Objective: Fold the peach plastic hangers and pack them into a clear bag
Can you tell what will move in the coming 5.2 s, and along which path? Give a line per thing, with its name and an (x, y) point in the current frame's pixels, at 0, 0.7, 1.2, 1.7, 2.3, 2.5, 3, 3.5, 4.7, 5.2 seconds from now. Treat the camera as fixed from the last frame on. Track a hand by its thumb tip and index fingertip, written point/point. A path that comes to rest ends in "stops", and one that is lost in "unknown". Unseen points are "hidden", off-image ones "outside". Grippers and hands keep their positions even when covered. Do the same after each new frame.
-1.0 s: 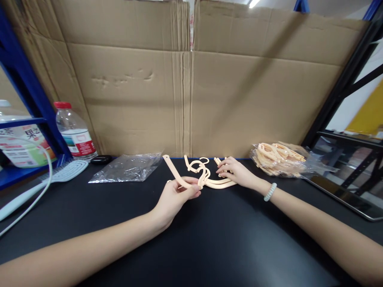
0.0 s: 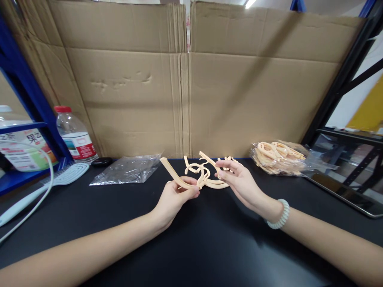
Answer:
peach plastic hanger: (194, 187) (197, 190) (199, 194) (199, 195) (200, 193) (200, 188) (205, 168) (204, 187) stops
curved peach hanger arm: (212, 163) (215, 170) (213, 174) (210, 182) (211, 175) (220, 173) (226, 169) (219, 189) (220, 189) (224, 189)
left hand: (202, 188)/(198, 185) (205, 194)/(200, 190) (207, 199)/(201, 197) (204, 200)/(200, 198) (205, 195)/(199, 192) (203, 189)/(198, 186) (179, 170)/(177, 167) (179, 194)/(173, 191) (179, 191)/(181, 188) (181, 186)/(183, 183)
right hand: (217, 173)/(217, 164) (209, 186)/(210, 182) (207, 191)/(206, 185) (205, 196)/(208, 190) (203, 195)/(211, 190) (206, 190)/(213, 183) (232, 169)/(233, 167) (229, 187)/(232, 186) (227, 188)/(221, 184) (230, 174)/(231, 179)

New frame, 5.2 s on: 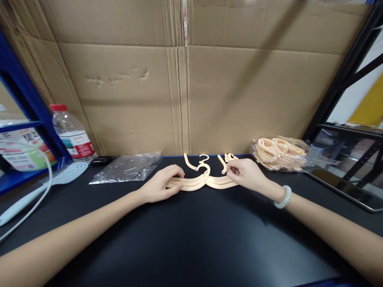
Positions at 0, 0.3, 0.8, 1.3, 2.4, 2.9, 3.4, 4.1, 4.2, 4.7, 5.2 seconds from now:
curved peach hanger arm: (189, 164) (189, 164) (189, 164) (189, 164) (189, 164) (189, 164) (189, 164) (186, 159) (185, 156) (189, 178) (182, 179)
peach hanger hook: (205, 158) (205, 158) (205, 158) (205, 158) (205, 158) (205, 158) (205, 158) (206, 147) (208, 144) (203, 170) (208, 166)
left hand: (181, 184)/(183, 181) (168, 171)/(171, 177) (171, 173)/(174, 176) (168, 172)/(173, 177) (169, 171)/(173, 174) (167, 171)/(170, 178) (177, 163)/(183, 158) (185, 160)/(190, 162) (183, 158)/(189, 160) (197, 187)/(187, 182) (196, 187)/(197, 184)
right hand: (230, 171)/(231, 176) (237, 164)/(234, 169) (238, 162)/(235, 164) (240, 162)/(236, 165) (239, 162)/(235, 164) (237, 163)/(236, 168) (216, 156)/(216, 159) (205, 148)/(205, 151) (210, 140)/(209, 145) (218, 169)/(209, 171) (208, 185)/(214, 175)

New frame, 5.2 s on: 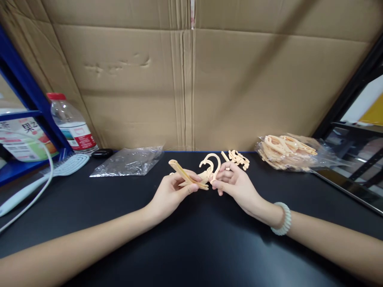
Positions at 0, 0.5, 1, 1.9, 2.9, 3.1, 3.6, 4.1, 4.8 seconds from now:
peach hanger hook: (214, 163) (220, 176) (220, 166) (216, 168) (215, 168) (209, 171) (206, 169) (201, 169) (201, 170)
curved peach hanger arm: (226, 158) (226, 158) (226, 158) (226, 158) (226, 158) (226, 158) (228, 159) (227, 150) (216, 160)
left hand: (200, 185)/(201, 182) (200, 183)/(202, 180) (200, 185)/(204, 183) (204, 189)/(206, 187) (207, 186)/(203, 182) (213, 194)/(205, 187) (210, 190)/(200, 188) (209, 189)/(200, 188) (209, 193)/(197, 186)
right hand: (212, 183)/(219, 173) (213, 185)/(214, 180) (215, 180)/(212, 182) (212, 183)/(212, 186) (213, 181)/(211, 188) (211, 186)/(210, 192) (230, 164)/(225, 167) (236, 151)/(230, 148) (217, 181)/(217, 174)

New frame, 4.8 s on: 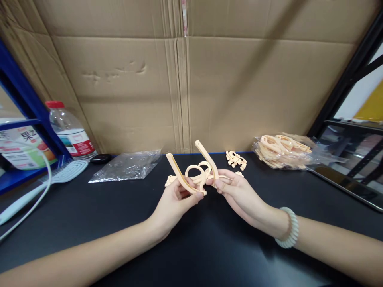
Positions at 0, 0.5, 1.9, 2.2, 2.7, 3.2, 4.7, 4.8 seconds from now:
peach plastic hanger: (206, 183) (206, 183) (206, 183) (206, 183) (206, 183) (206, 183) (202, 169) (204, 168)
curved peach hanger arm: (182, 179) (181, 181) (180, 180) (180, 181) (176, 176) (184, 176) (184, 164) (186, 162)
peach hanger hook: (197, 171) (192, 179) (197, 176) (196, 175) (199, 164) (209, 160) (198, 154) (201, 154)
curved peach hanger arm: (211, 162) (216, 170) (213, 173) (213, 172) (224, 173) (227, 180) hidden hidden
stacked peach plastic hangers: (205, 175) (205, 175) (205, 175) (205, 175) (205, 175) (205, 175) (202, 165) (204, 164)
left hand: (206, 194)/(194, 188) (207, 196)/(195, 189) (206, 198)/(192, 192) (206, 197)/(193, 193) (199, 187)/(189, 183) (182, 176)/(177, 174) (196, 180)/(190, 165) (199, 179)/(193, 165)
right hand: (213, 182)/(213, 175) (207, 190)/(207, 183) (204, 197)/(209, 193) (204, 196)/(210, 193) (215, 183)/(216, 177) (238, 180)/(238, 180) (207, 172)/(207, 160) (209, 171)/(210, 160)

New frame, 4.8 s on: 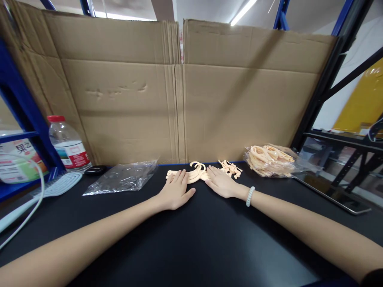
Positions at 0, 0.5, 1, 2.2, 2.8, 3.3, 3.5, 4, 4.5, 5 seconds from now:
small peach hooked hanger end piece: hidden hidden hidden hidden hidden hidden (237, 168) (242, 165) (231, 161) (240, 170)
left hand: (195, 189)/(189, 175) (192, 190)/(186, 175) (192, 190)/(185, 175) (178, 189)/(184, 181) (178, 189)/(182, 181) (177, 189)/(182, 182) (177, 189)/(182, 182) (177, 187)/(183, 183) (177, 185)/(180, 187) (177, 182)/(183, 180)
right hand: (205, 181)/(205, 170) (203, 181)/(203, 170) (203, 181)/(203, 169) (223, 184)/(216, 184) (239, 167)/(234, 167) (234, 170)/(230, 170) (234, 169)/(230, 171) (240, 160)/(238, 159) (234, 168)/(233, 169) (229, 177)/(231, 177)

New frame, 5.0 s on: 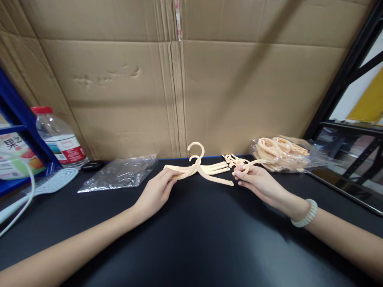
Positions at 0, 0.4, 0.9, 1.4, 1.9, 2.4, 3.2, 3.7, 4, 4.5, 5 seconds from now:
peach plastic hanger: (198, 168) (196, 171) (195, 172) (194, 172) (196, 168) (190, 162) (192, 198) (192, 193) stops
curved peach hanger arm: (215, 179) (214, 179) (214, 179) (213, 179) (214, 178) (211, 173) (214, 202) (214, 196) stops
small peach hooked hanger end piece: (248, 166) (242, 169) (242, 169) (243, 168) (245, 166) (248, 162) (247, 193) stops
left hand: (176, 179)/(183, 177) (175, 180)/(181, 180) (174, 181)/(180, 180) (173, 181)/(181, 180) (173, 181)/(181, 180) (173, 180)/(179, 178) (162, 201)/(162, 209) (163, 198)/(163, 204) (167, 197)/(166, 198) (161, 175)/(167, 170) (159, 183)/(170, 176)
right hand: (234, 173)/(236, 173) (233, 175)/(236, 179) (233, 175)/(236, 179) (232, 175)/(235, 180) (231, 174)/(234, 177) (246, 161)/(242, 160) (247, 194)/(248, 192) (245, 192)/(248, 191) (245, 189)/(248, 189) (240, 173)/(234, 173) (237, 183)/(226, 177)

